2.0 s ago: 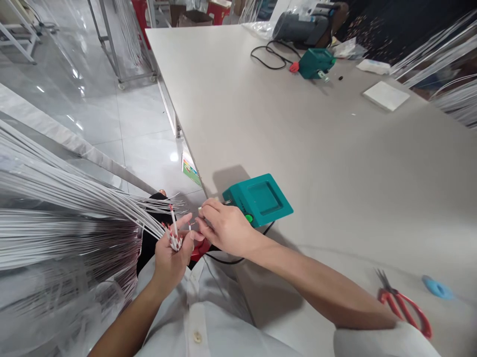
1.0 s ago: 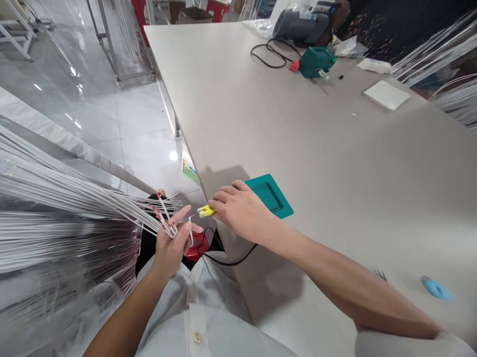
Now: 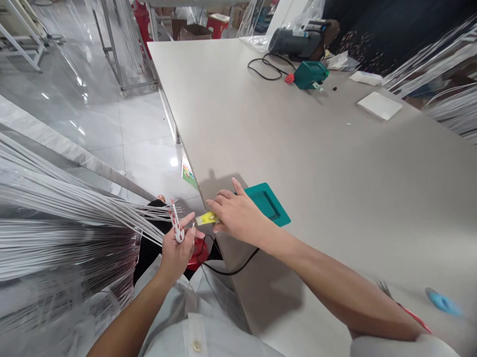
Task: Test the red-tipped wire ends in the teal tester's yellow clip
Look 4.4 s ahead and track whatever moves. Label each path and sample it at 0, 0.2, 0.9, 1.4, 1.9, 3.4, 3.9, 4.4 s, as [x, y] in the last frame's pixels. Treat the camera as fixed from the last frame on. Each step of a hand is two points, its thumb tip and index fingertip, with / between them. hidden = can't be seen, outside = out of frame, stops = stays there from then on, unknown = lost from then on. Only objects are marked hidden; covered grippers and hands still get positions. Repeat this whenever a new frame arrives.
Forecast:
bunch of red-tipped white wires: [177, 231] [174, 232] [172, 249] [166, 239] [160, 241] [174, 250] [159, 243] [170, 249]
left hand: [196, 227]/[193, 214] [193, 228]/[190, 214] [193, 246]/[186, 248] [189, 240]/[184, 227] [184, 236]/[191, 229] [192, 246]/[195, 247] [185, 240]/[186, 240] [190, 242]/[189, 241]
right hand: [214, 226]/[213, 208] [212, 228]/[211, 207] [190, 237]/[185, 244] [193, 243]/[185, 235] [197, 235]/[196, 242] [195, 243]/[189, 245] [186, 237]/[184, 240] [195, 237]/[191, 241]

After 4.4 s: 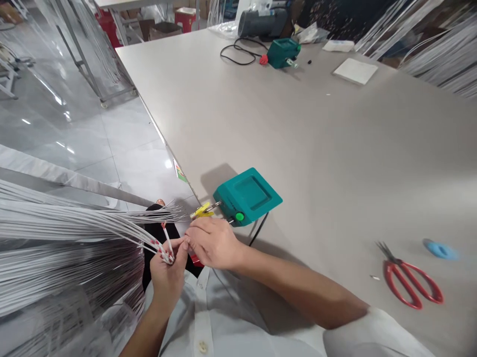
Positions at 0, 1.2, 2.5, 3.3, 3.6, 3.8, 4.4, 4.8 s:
bunch of red-tipped white wires: [166, 253] [166, 246] [173, 229] [168, 244] [168, 244] [168, 238] [172, 232] [172, 229]
left hand: [186, 242]/[186, 241] [186, 236]/[183, 235] [193, 223]/[186, 210] [191, 236]/[187, 220] [190, 237]/[189, 225] [189, 232]/[186, 218] [192, 223]/[186, 211] [192, 223]/[187, 212]
right hand: [188, 237]/[187, 241] [194, 241]/[200, 242] [206, 217]/[202, 200] [190, 231]/[194, 228] [203, 220]/[208, 222] [208, 217]/[202, 204] [211, 206]/[212, 211] [209, 217]/[201, 200]

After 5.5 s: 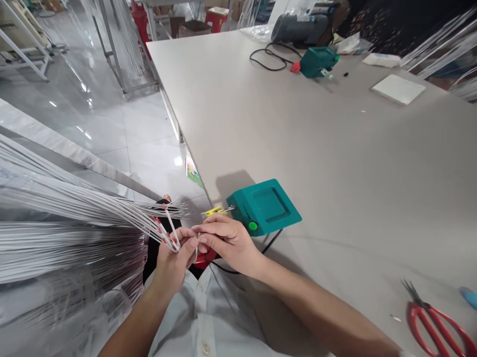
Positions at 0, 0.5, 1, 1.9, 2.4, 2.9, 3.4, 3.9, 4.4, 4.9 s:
left hand: [196, 236]/[194, 238] [194, 235]/[193, 233] [188, 233]/[196, 229] [199, 238]/[199, 236] [194, 235]/[196, 238] [197, 245]/[200, 255] [193, 236]/[196, 240] stops
right hand: [202, 234]/[195, 232] [202, 239]/[198, 244] [200, 226]/[199, 238] [201, 230]/[198, 236] [204, 233]/[201, 238] [198, 244]/[196, 250] [197, 232]/[194, 239] [200, 240]/[193, 237] [198, 231]/[194, 236] [200, 229]/[195, 234]

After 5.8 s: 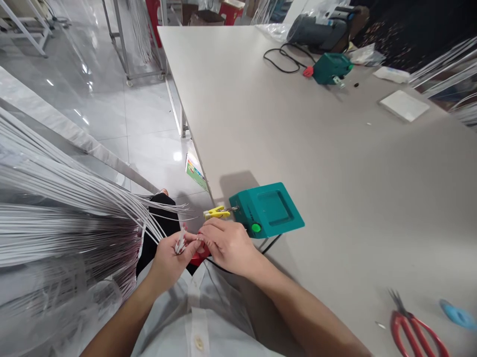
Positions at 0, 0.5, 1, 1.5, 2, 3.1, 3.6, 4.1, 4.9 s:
bunch of red-tipped white wires: [180, 243] [176, 237] [182, 230] [181, 235] [183, 233] [187, 228] [173, 231] [174, 234] [170, 225]
left hand: [200, 241]/[201, 244] [197, 231]/[192, 213] [204, 226]/[201, 209] [203, 227]/[200, 213] [204, 228]/[200, 213] [206, 221]/[201, 207] [194, 224]/[191, 220] [201, 239]/[199, 248] [192, 228]/[191, 219]
right hand: [204, 235]/[201, 240] [220, 228]/[213, 220] [216, 218]/[214, 210] [214, 223]/[222, 230] [218, 218]/[221, 221] [224, 222]/[223, 203] [215, 224]/[214, 205] [203, 239]/[199, 240] [182, 259]/[181, 268]

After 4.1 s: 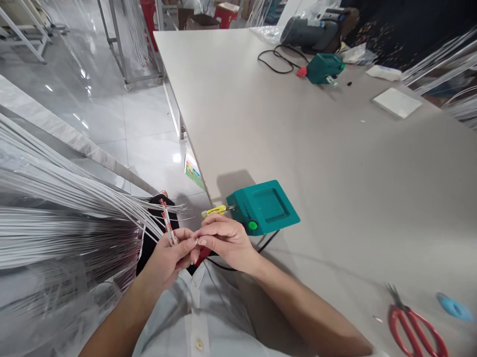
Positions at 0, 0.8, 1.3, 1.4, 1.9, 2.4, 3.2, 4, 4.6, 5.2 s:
bunch of red-tipped white wires: [171, 233] [168, 225] [173, 218] [168, 218] [161, 227] [177, 234] [170, 238] [170, 240] [170, 237] [171, 225]
left hand: [198, 237]/[196, 246] [189, 227]/[188, 218] [185, 226]/[190, 228] [180, 223]/[185, 225] [184, 225]/[184, 222] [197, 237]/[197, 235] [194, 242]/[197, 250] [197, 240]/[198, 240] [194, 236]/[196, 238] [197, 229]/[192, 214]
right hand: [199, 237]/[196, 238] [180, 258]/[179, 267] [187, 239]/[188, 257] [188, 239]/[188, 255] [187, 243]/[184, 251] [200, 228]/[198, 237] [197, 242]/[196, 245] [202, 234]/[197, 239] [200, 234]/[196, 233] [220, 223]/[214, 215]

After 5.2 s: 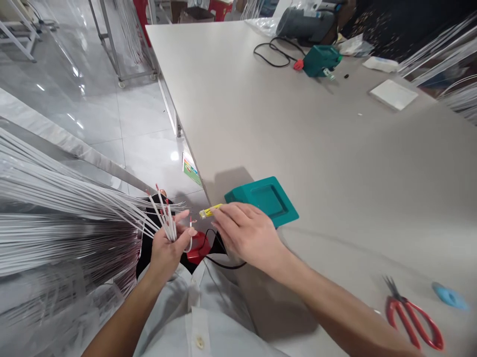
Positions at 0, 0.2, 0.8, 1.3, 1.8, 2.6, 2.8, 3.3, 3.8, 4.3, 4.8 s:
bunch of red-tipped white wires: [168, 226] [173, 222] [178, 219] [178, 219] [170, 223] [167, 234] [165, 232] [169, 231] [179, 235] [178, 235] [169, 239]
left hand: [195, 229]/[190, 214] [198, 224]/[193, 208] [203, 222]/[197, 207] [203, 222]/[198, 207] [196, 224]/[189, 210] [196, 243]/[196, 244] [195, 240]/[195, 235] [191, 231]/[197, 233] [192, 231]/[196, 224] [196, 234]/[196, 233] [195, 235]/[196, 236]
right hand: [217, 223]/[211, 215] [226, 212]/[216, 199] [221, 209]/[227, 214] [219, 214]/[221, 206] [214, 222]/[210, 195] [199, 237]/[197, 242] [202, 242]/[194, 242] [200, 228]/[199, 233] [201, 234]/[191, 233] [200, 230]/[192, 231] [201, 228]/[194, 233]

